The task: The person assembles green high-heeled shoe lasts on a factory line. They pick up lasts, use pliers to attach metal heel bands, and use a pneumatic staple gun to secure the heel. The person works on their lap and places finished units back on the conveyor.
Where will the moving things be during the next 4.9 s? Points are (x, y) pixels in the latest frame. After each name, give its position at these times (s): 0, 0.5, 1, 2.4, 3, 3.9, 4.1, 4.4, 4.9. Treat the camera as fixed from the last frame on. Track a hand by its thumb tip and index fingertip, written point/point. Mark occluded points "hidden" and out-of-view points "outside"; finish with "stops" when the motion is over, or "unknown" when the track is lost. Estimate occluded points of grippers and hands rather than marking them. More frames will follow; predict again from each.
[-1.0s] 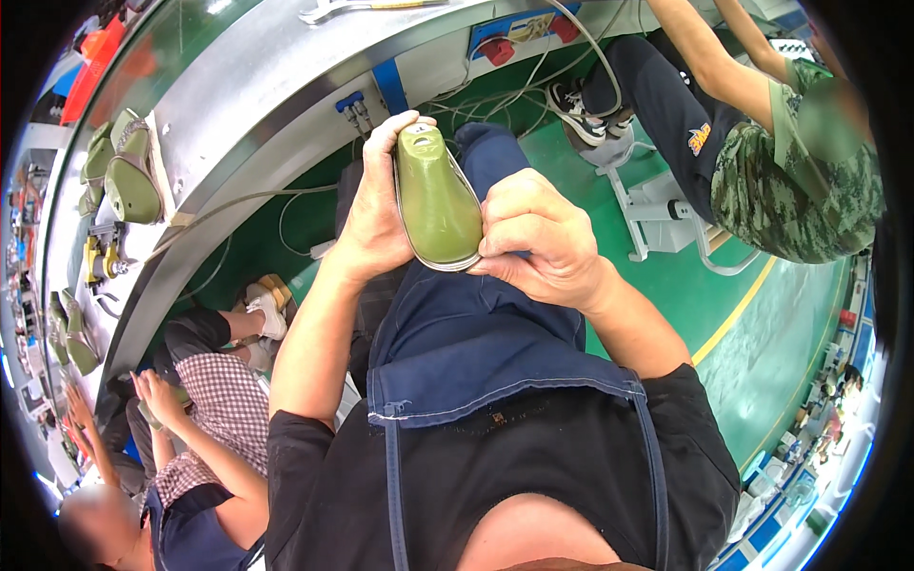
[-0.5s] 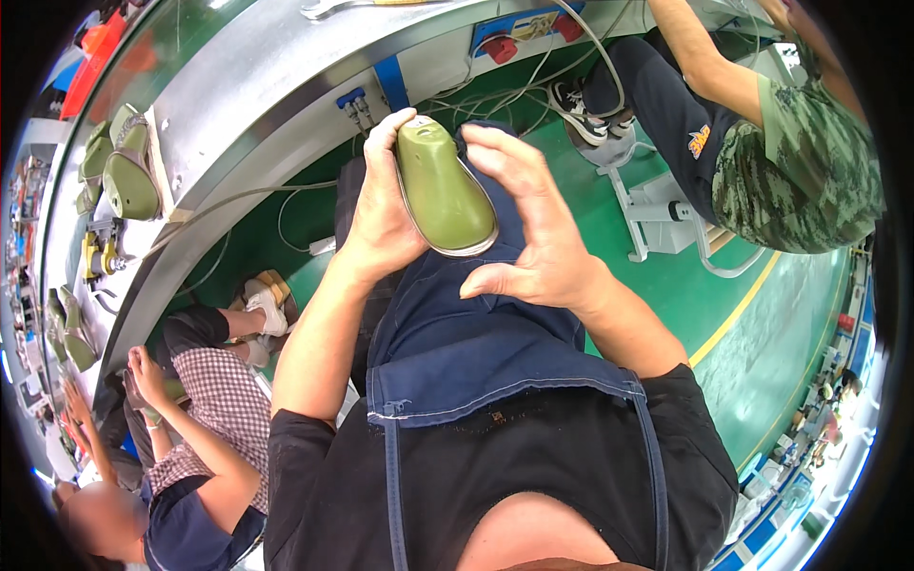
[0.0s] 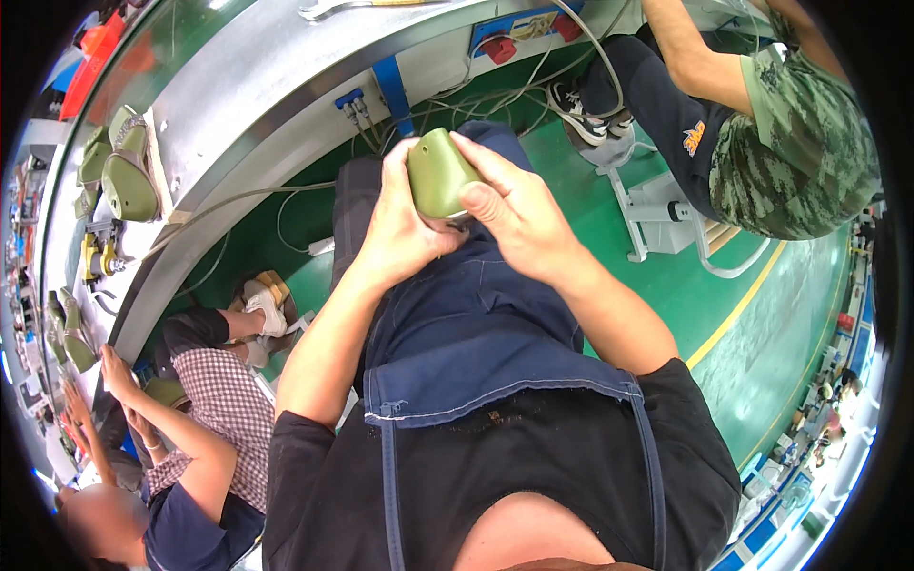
green shoe last with glittery strap and metallic heel band: (440, 178) (453, 241) (445, 242) (276, 105) (202, 44) (201, 22) (183, 31) (186, 18) (196, 6)
green shoe last with glittery strap: (129, 171) (129, 171) (129, 171) (129, 171) (153, 100) (160, 45) (145, 61) (149, 44) (162, 33)
left hand: (465, 230)/(420, 142) (472, 268)/(462, 204) (463, 256)/(460, 210) (184, 175)/(103, 173) (180, 127)/(160, 130) (207, 46)/(185, 58) (187, 39)/(166, 56) (180, 24)/(156, 47) (212, 23)/(175, 38)
right hand: (466, 186)/(454, 145) (467, 203)/(458, 179) (468, 217)/(461, 189) (323, 91)/(310, 69) (217, 94)/(238, 24) (259, 78)/(253, 44) (254, 82)/(249, 55) (256, 92)/(248, 61) (250, 96)/(251, 87)

